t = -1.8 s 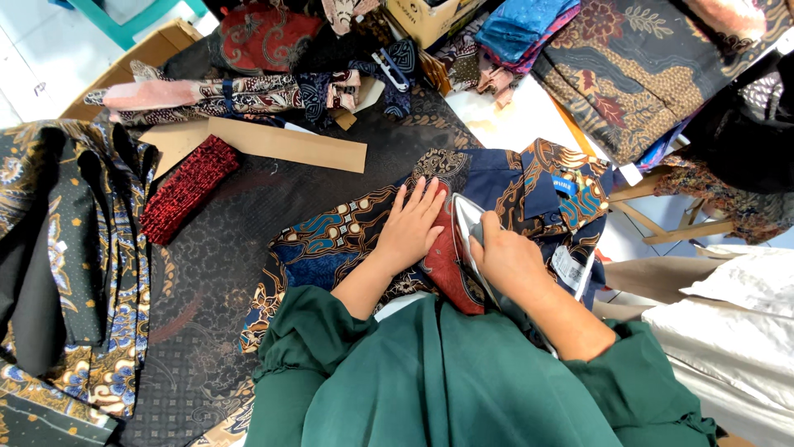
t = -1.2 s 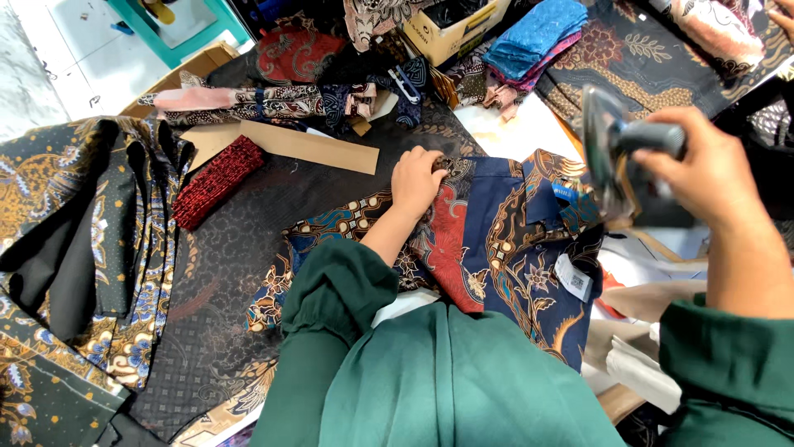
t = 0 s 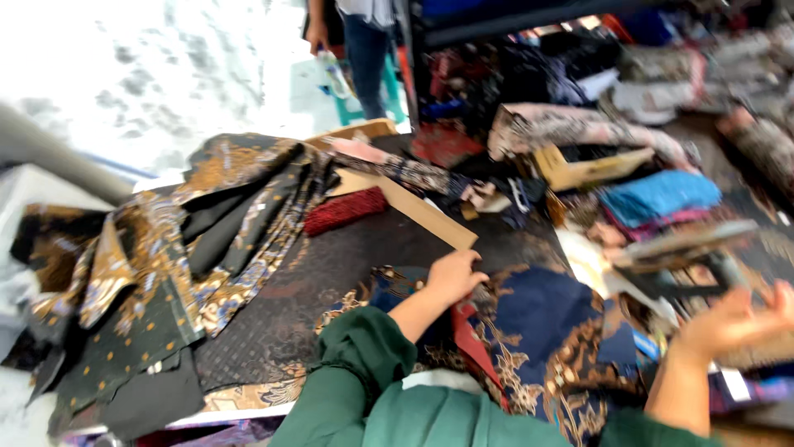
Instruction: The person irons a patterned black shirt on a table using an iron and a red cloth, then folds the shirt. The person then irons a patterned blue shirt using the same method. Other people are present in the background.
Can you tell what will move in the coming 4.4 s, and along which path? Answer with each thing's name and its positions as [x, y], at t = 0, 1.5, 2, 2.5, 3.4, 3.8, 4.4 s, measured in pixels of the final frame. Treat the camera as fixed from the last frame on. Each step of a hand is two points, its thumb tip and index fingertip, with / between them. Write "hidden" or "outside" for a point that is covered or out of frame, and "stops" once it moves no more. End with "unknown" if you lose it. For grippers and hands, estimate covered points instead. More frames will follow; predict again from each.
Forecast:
grey and silver clothes iron: [682, 258] [682, 258] [682, 258] [682, 258] [682, 258] [682, 258] [544, 258]
red and grey patterned pressing cloth: [473, 333] [481, 350] [468, 335] [495, 334] [531, 295] [524, 287] [524, 287]
navy blue batik shirt: [527, 329] [533, 339] [527, 326] [496, 343] stops
left hand: [486, 277]/[477, 264] [516, 282]/[515, 266] [483, 268]/[476, 266] [521, 304]/[509, 286] [504, 337]/[496, 340] [517, 340]/[529, 302] [454, 286]/[449, 271]
right hand: [736, 290]/[762, 285] [616, 319]/[638, 297] [606, 293]/[620, 285] [512, 315]/[521, 289] [510, 286]/[527, 258] [749, 289]/outside [549, 279]/[555, 282]

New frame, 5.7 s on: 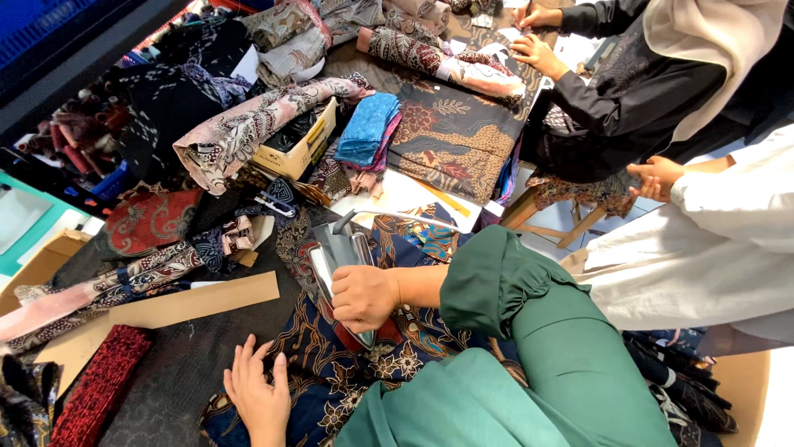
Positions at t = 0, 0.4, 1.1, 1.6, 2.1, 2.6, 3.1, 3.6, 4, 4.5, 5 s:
grey and silver clothes iron: [342, 276] [325, 287] [324, 297] [322, 284] [326, 280] [323, 279] [316, 280] [319, 281] [319, 278] [324, 279] [351, 241]
left hand: [281, 357]/[268, 347] [267, 364]/[262, 367] [260, 371]/[250, 367] [259, 373]/[252, 369] stops
right hand: [343, 324]/[353, 315] [337, 328]/[343, 317] [337, 338]/[345, 325] [330, 326]/[339, 311] [330, 325]/[342, 310] [332, 328]/[342, 314] [324, 324]/[336, 312] [324, 324]/[338, 313] [319, 322]/[333, 311] [320, 326]/[334, 315] [365, 205]/[368, 213]

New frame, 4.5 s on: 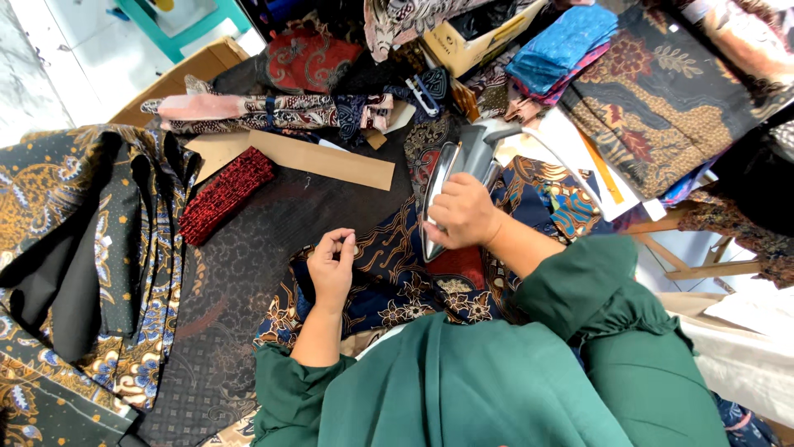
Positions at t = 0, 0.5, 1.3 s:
grey and silver clothes iron: [457, 184] [499, 156] [593, 103]
right hand: [427, 227]/[446, 223] [535, 124]/[531, 134] [687, 88]/[653, 98]

